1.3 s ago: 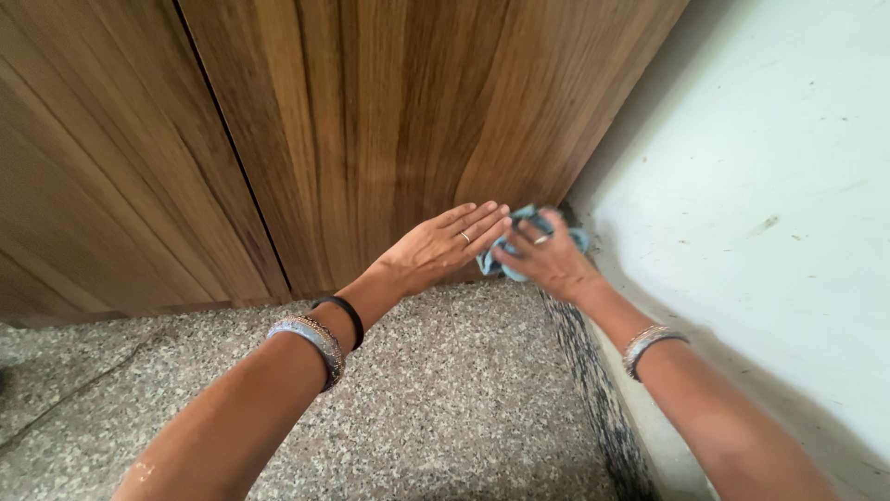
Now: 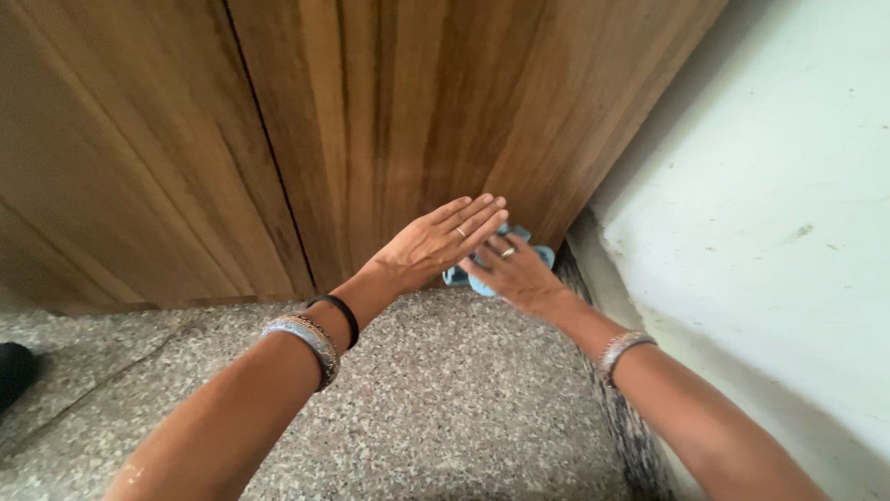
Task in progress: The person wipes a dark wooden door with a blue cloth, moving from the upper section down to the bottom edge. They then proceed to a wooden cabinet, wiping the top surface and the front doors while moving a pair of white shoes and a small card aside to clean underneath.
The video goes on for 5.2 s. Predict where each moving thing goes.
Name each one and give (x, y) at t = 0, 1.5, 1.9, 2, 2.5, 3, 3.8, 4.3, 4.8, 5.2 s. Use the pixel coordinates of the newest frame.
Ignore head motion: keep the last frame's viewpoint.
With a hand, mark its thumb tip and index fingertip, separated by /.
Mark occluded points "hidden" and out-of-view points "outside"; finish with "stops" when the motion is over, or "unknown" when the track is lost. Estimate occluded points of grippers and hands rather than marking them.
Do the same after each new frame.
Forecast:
blue cloth: (498, 262) (396, 251) (383, 249) (378, 253) (256, 60) outside hidden hidden hidden hidden
left hand: (459, 243)/(505, 211) (336, 218)/(370, 178) (319, 212)/(351, 163) (315, 200)/(341, 146) outside unknown
right hand: (494, 277)/(465, 259) (400, 268)/(360, 245) (379, 267)/(343, 247) (374, 267)/(337, 249) (262, 99)/(172, 38) outside unknown

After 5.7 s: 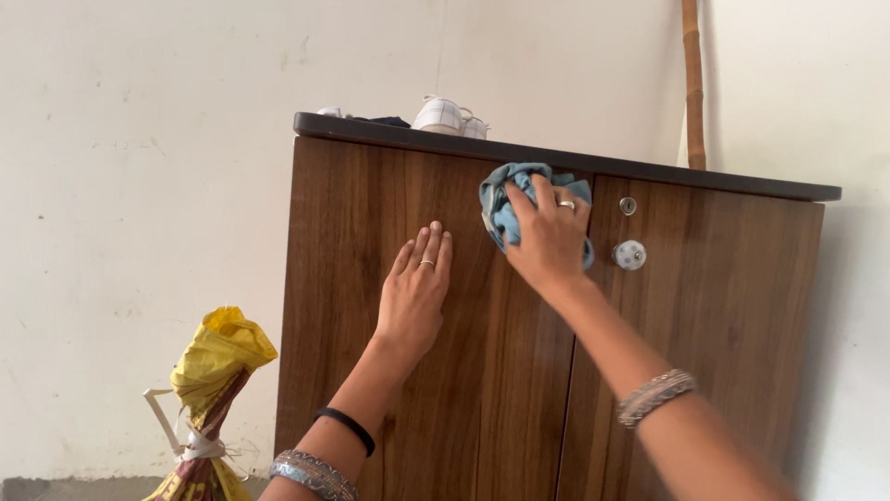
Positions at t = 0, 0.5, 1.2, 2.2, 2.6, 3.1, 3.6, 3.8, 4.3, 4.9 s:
blue cloth: (530, 212) (476, 205) (439, 201) (354, 259) (368, 310) (410, 347) (439, 353) (440, 353) (473, 394) (575, 379)
left hand: (415, 289)/(443, 230) (381, 282)/(391, 219) (344, 268)/(358, 205) (298, 278)/(309, 208) (312, 283)/(324, 215) (350, 317)/(365, 255) (365, 352)/(386, 287) (372, 360)/(387, 295) (395, 385)/(401, 325) (480, 382)/(499, 322)
right hand: (512, 241)/(516, 190) (451, 234)/(464, 188) (412, 216)/(418, 175) (335, 295)/(306, 251) (349, 337)/(325, 318) (407, 379)/(374, 362) (427, 388)/(402, 363) (415, 383)/(392, 359) (464, 431)/(437, 407) (559, 401)/(541, 379)

